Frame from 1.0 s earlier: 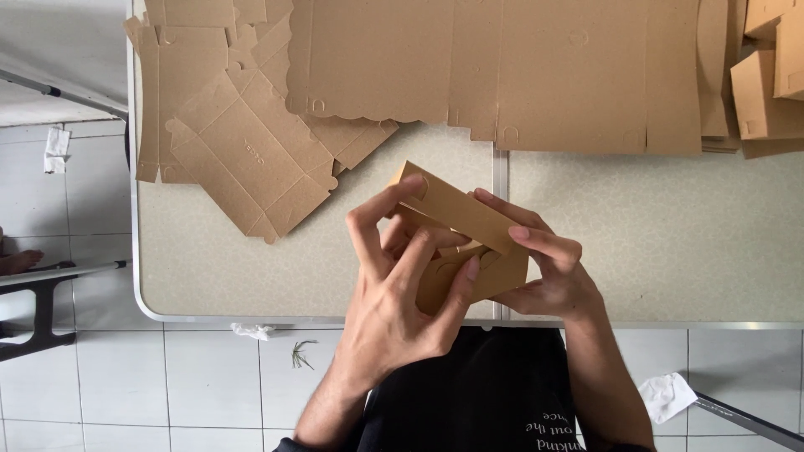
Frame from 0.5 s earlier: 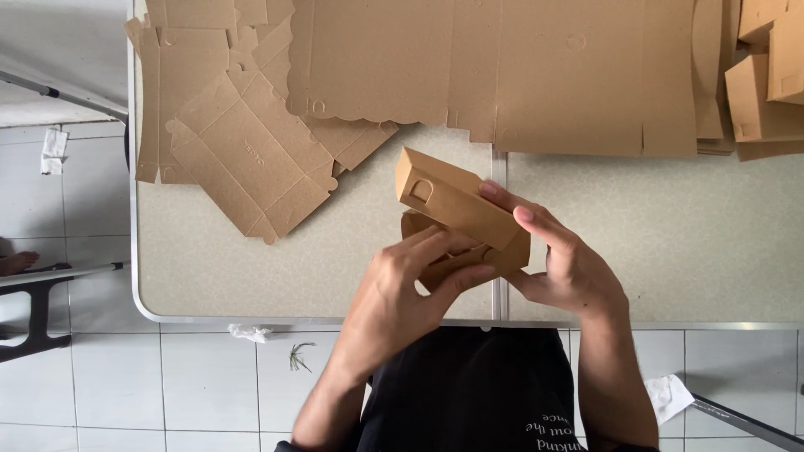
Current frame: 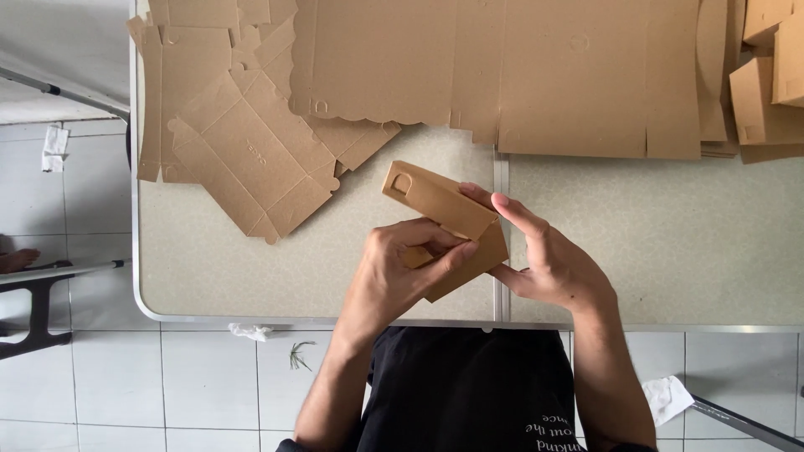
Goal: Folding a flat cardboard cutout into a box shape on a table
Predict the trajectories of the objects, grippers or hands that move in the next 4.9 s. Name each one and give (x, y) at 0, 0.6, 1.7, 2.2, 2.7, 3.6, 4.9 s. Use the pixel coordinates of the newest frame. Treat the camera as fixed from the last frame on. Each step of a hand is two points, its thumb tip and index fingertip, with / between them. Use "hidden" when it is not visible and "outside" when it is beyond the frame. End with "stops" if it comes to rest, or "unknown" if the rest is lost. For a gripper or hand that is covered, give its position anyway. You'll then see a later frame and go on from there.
partly folded brown cardboard box: (450, 234) (448, 227) (475, 178) (445, 148) (445, 180) (481, 248) (497, 244)
left hand: (471, 249)/(465, 256) (471, 230)/(470, 240) (422, 189)/(415, 137) (393, 180)/(409, 155) (429, 168)/(475, 151) (450, 165)/(448, 169) (445, 185)/(441, 185)
right hand: (472, 264)/(492, 202) (477, 279)/(480, 235) (555, 143)/(531, 116) (495, 227)/(509, 153) (510, 177)/(519, 140) (493, 176)/(494, 159) (486, 164)/(477, 150)

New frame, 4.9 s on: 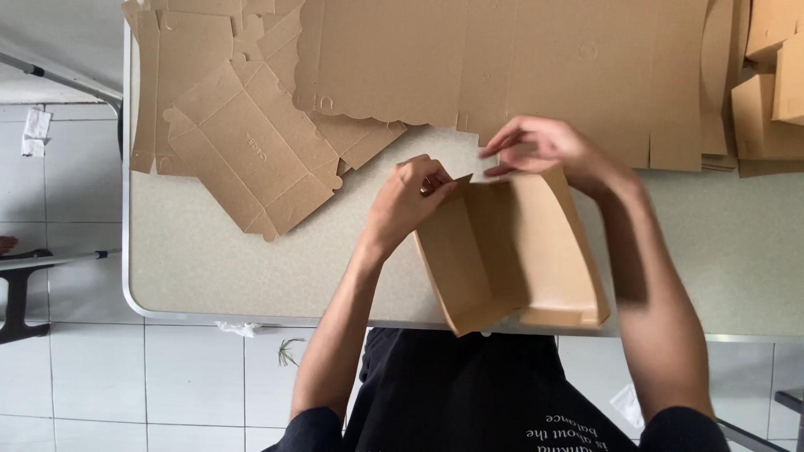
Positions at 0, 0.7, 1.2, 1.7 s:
partly folded brown cardboard box: (505, 251) (498, 224) (482, 229) (498, 236)
left hand: (454, 189)/(450, 189) (435, 169)/(429, 170) (430, 177)/(427, 177) (447, 187)/(443, 185)
right hand: (499, 170)/(489, 155) (569, 212)/(544, 188) (524, 210)/(556, 142) (468, 191)/(476, 168)

